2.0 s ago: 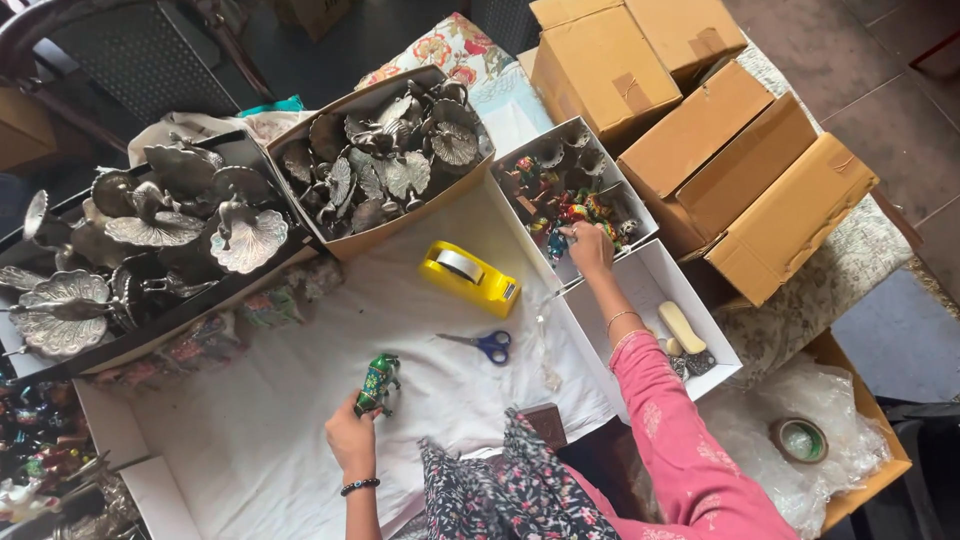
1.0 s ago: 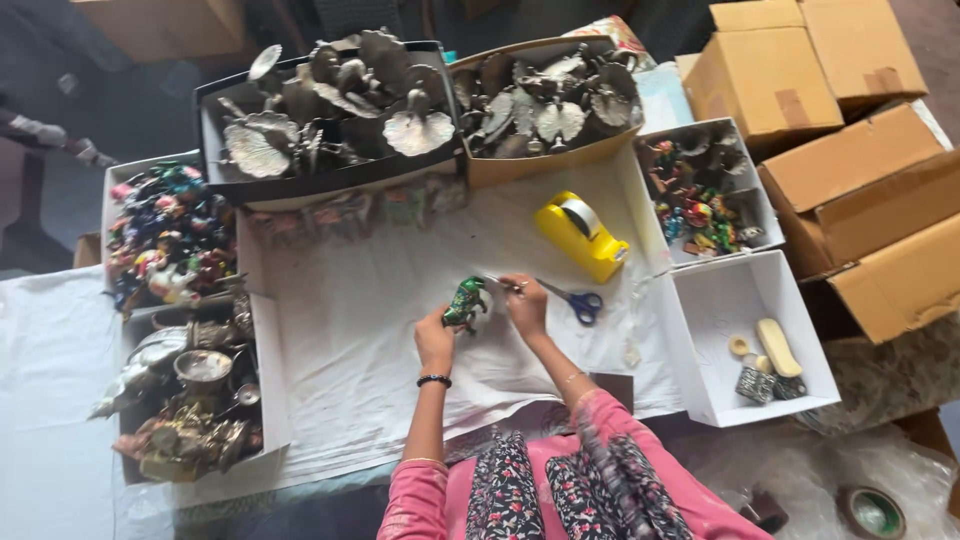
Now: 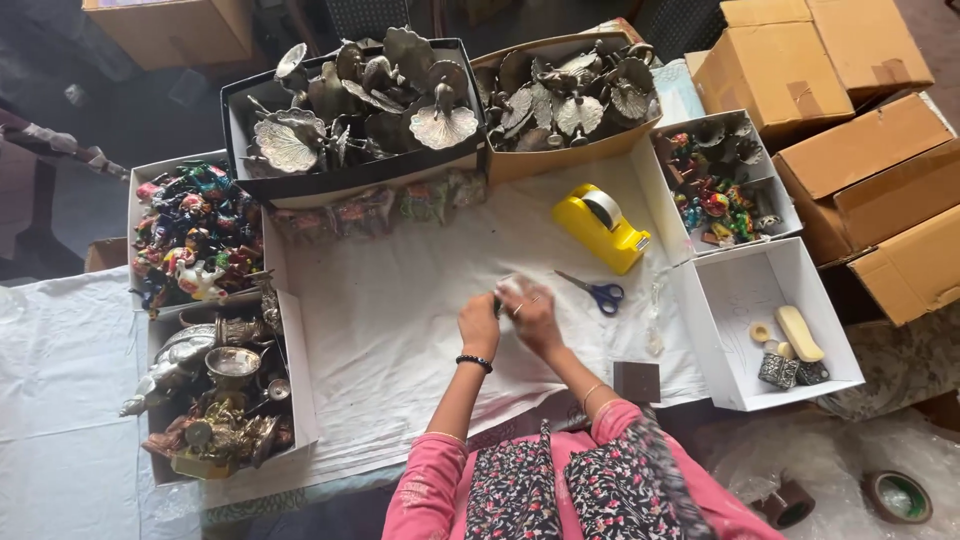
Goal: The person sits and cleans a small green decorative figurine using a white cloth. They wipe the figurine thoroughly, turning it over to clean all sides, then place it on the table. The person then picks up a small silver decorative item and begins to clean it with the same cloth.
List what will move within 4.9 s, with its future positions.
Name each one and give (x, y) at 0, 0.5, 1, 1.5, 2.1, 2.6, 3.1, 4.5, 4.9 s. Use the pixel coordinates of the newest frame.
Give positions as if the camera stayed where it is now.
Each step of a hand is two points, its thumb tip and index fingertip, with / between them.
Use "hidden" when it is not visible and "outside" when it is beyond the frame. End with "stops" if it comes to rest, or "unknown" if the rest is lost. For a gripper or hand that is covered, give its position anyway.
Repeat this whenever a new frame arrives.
green animal figurine: (498, 305) (502, 301) (494, 306) (498, 301) (492, 303) (493, 301) (489, 301) (461, 279) (474, 289)
small white cloth: (511, 287) (522, 280) (508, 283) (515, 276) (513, 276) (513, 279) hidden (479, 268) hidden
left hand: (490, 307)/(493, 303) (487, 306)/(491, 303) (488, 316)/(489, 296) (491, 315)/(489, 294) (490, 308)/(489, 297) (485, 308)/(486, 302) (491, 292)/(455, 259) (423, 274)/(457, 247) (433, 294)/(465, 255)
right hand: (511, 306)/(502, 292) (513, 301)/(504, 284) (504, 303)/(495, 287) (508, 297)/(498, 282) (504, 299)/(494, 284) (504, 297)/(494, 285) (491, 287)/(502, 286) (480, 283)/(466, 252) (483, 225)/(476, 206)

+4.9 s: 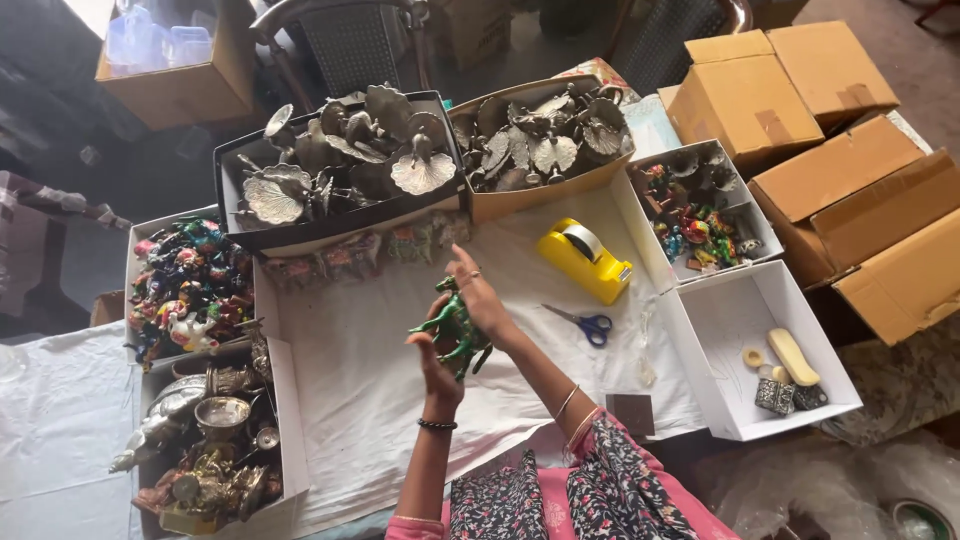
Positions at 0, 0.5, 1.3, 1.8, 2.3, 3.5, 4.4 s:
green animal figurine: (456, 328) (460, 314) (430, 312) (435, 311) (451, 311) (449, 342) (458, 308)
small white cloth: hidden hidden (448, 317) (450, 321) (459, 318) (471, 326) (481, 319)
left hand: (413, 336)/(446, 296) (435, 311)/(444, 286) (404, 315)/(438, 294) (428, 340)/(439, 292) (437, 311)/(436, 294) (435, 318)/(437, 326) (414, 321)/(435, 313)
right hand: (461, 266)/(456, 247) (475, 300)/(464, 277) (444, 344)/(449, 296) (451, 354)/(456, 301) (469, 332)/(462, 285) (482, 312)/(476, 318) (456, 329)/(463, 309)

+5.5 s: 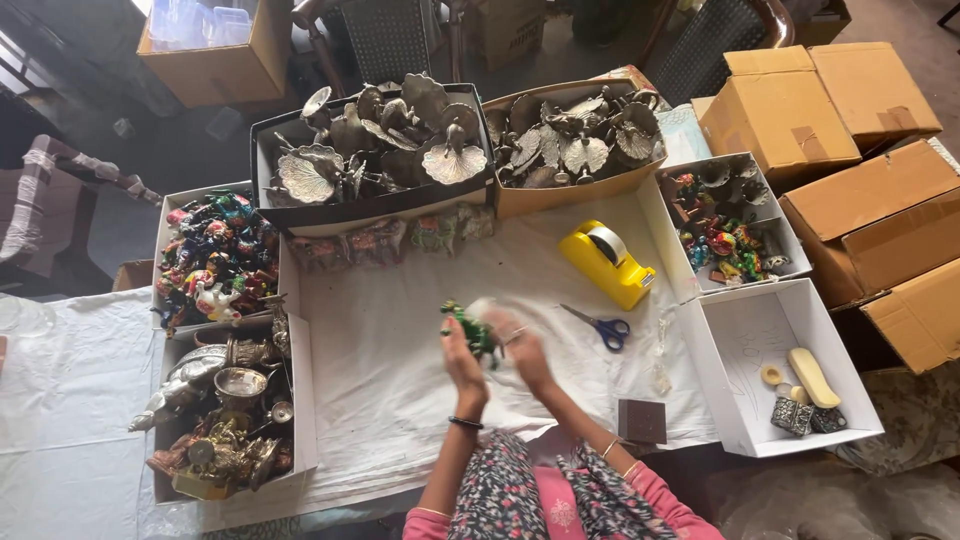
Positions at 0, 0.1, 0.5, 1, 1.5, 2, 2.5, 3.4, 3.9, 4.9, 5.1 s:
green animal figurine: (474, 333) (472, 329) (472, 328) (481, 350) (477, 333) (488, 356) (471, 348) (460, 360) (490, 330) (463, 365) (460, 369)
small white cloth: (485, 314) (472, 315) (483, 327) (505, 347) (491, 349) (507, 335) (522, 321) (498, 351) (490, 361) (475, 379) (473, 368)
left hand: (449, 324)/(452, 314) (454, 330)/(468, 317) (441, 343)/(452, 306) (470, 333)/(478, 337) (436, 333)/(458, 312) (435, 340)/(447, 312) (439, 341)/(450, 322) (433, 341)/(450, 338) (438, 342)/(463, 325) (451, 356)/(459, 352) (443, 353)/(456, 345)
right hand: (499, 330)/(490, 314) (484, 335)/(479, 310) (470, 361)/(476, 306) (492, 346)/(487, 352) (467, 371)/(496, 325) (499, 342)/(483, 349) (539, 321)/(528, 309) (506, 349)/(501, 334) (490, 332)/(488, 341) (482, 374)/(470, 349) (473, 370)/(475, 373)

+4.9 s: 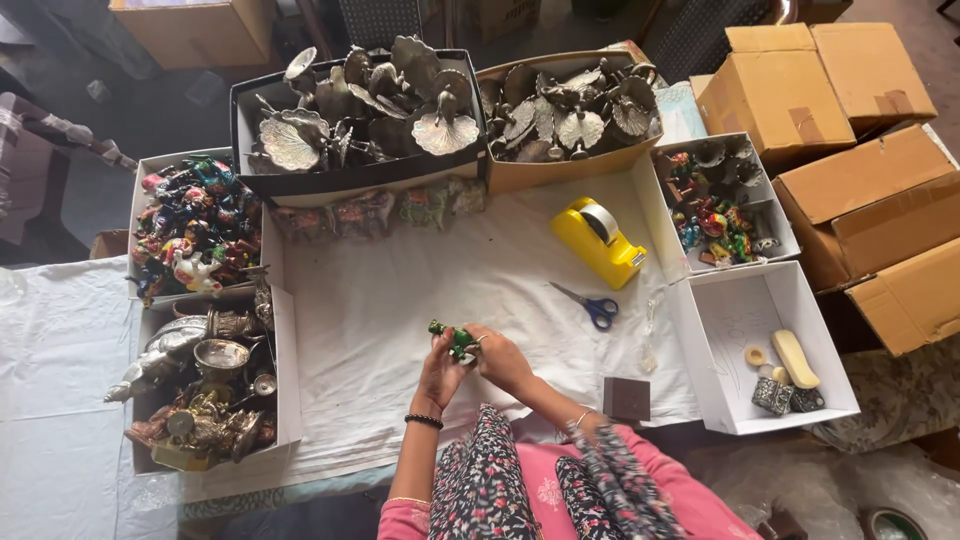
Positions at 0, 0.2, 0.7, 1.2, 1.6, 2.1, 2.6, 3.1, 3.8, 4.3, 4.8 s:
green animal figurine: (458, 341) (455, 345) (444, 318) (469, 328) (447, 337) (461, 335) (446, 340) (489, 332) (459, 352) (460, 320) (470, 317)
small white cloth: (470, 355) (468, 344) (462, 314) (473, 299) (482, 287) (472, 326) (487, 304) (480, 312) (471, 321) (468, 328) (472, 308)
left hand: (445, 332)/(454, 328) (438, 328)/(451, 321) (423, 317)/(452, 308) (423, 325)/(458, 317) (424, 324)/(438, 312) (423, 328)/(461, 327) (420, 331)/(441, 325) (466, 322)/(464, 323) (442, 326)/(454, 317) (432, 309)/(456, 306) (433, 288)/(472, 291)
right hand: (476, 350)/(465, 325) (467, 346)/(470, 350) (451, 347)/(450, 309) (486, 308)/(472, 335) (478, 313)/(473, 286) (464, 347)/(458, 314) (476, 317)/(483, 288) (480, 326)/(484, 337) (459, 390)/(457, 324) (463, 375)/(457, 328) (464, 378)/(462, 313)

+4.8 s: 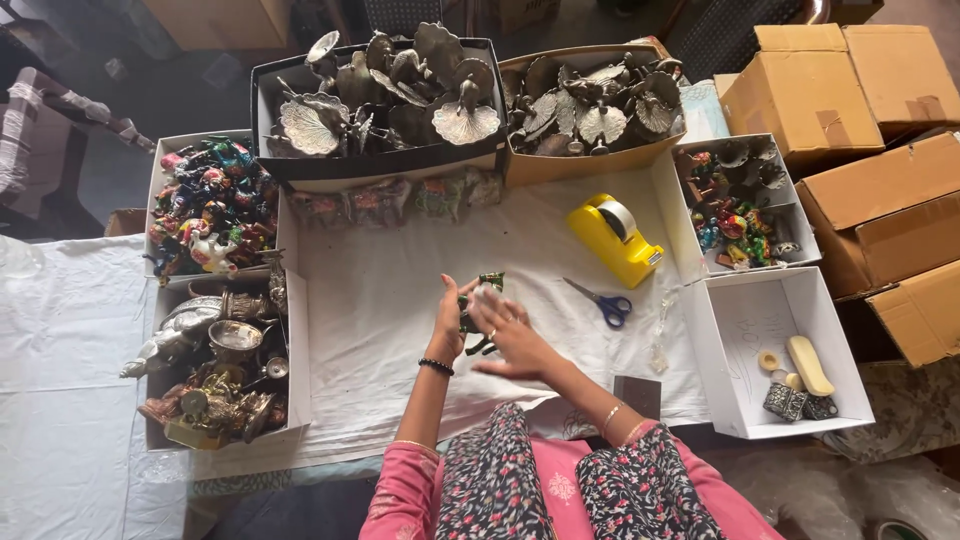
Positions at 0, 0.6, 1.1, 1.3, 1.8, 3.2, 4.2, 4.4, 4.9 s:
green animal figurine: (480, 309) (480, 302) (475, 316) (485, 322) (490, 316) (505, 326) (479, 339) (475, 336) (472, 321)
left hand: (443, 278)/(483, 282) (432, 279)/(478, 283) (430, 297)/(472, 297) (454, 294)/(492, 317) (464, 308)/(468, 304) (470, 317)/(449, 314) (457, 306)/(481, 291) (457, 305)/(491, 294) (447, 301)/(483, 291)
right hand: (473, 369)/(472, 304) (474, 371)/(463, 325) (480, 386)/(459, 330) (492, 346)/(484, 320) (500, 331)/(509, 318) (513, 317)/(510, 322) (482, 316)/(482, 286) (478, 320)/(478, 290) (466, 333)/(469, 296)

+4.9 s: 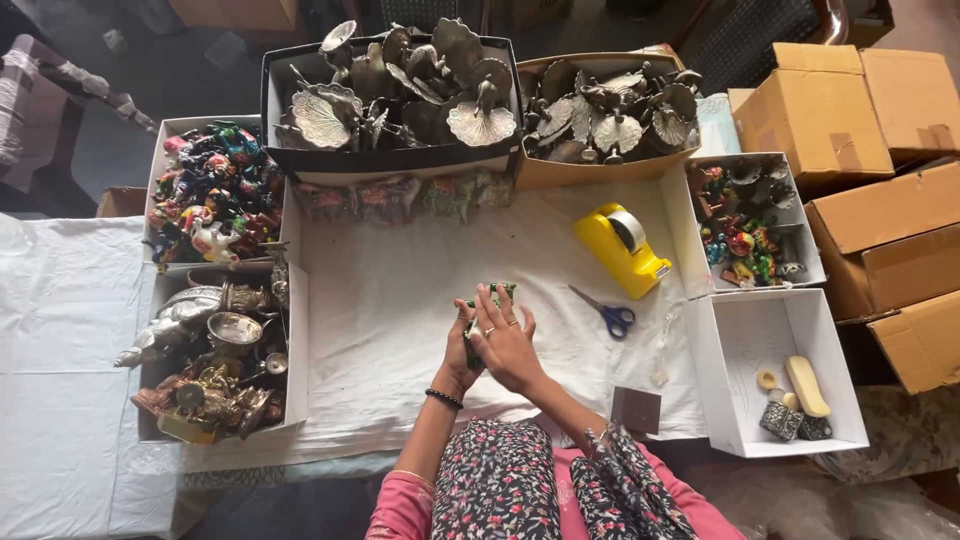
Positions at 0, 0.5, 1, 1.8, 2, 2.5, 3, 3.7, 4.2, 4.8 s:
green animal figurine: (478, 322) (483, 319) (493, 328) (492, 326) (484, 336) (473, 318) (465, 314) (464, 320) (465, 324) (457, 317)
small white cloth: hidden hidden (508, 314) (510, 326) (522, 316) (482, 324) (477, 323) hidden hidden (472, 330)
left hand: (455, 301)/(491, 292) (477, 308)/(492, 290) (478, 309)/(491, 295) (470, 309)/(482, 285) (454, 307)/(479, 291) (454, 306)/(488, 286) (442, 308)/(482, 288) (435, 308)/(478, 290) (464, 309)/(461, 290) (416, 311)/(449, 302)
right hand: (472, 336)/(477, 298) (481, 340)/(486, 301) (502, 327)/(515, 303) (499, 325)/(504, 309) (509, 318)/(512, 300) (479, 325)/(489, 290) (472, 333)/(487, 294) (467, 338)/(479, 299) (476, 317)/(468, 302) (481, 329)/(477, 319)

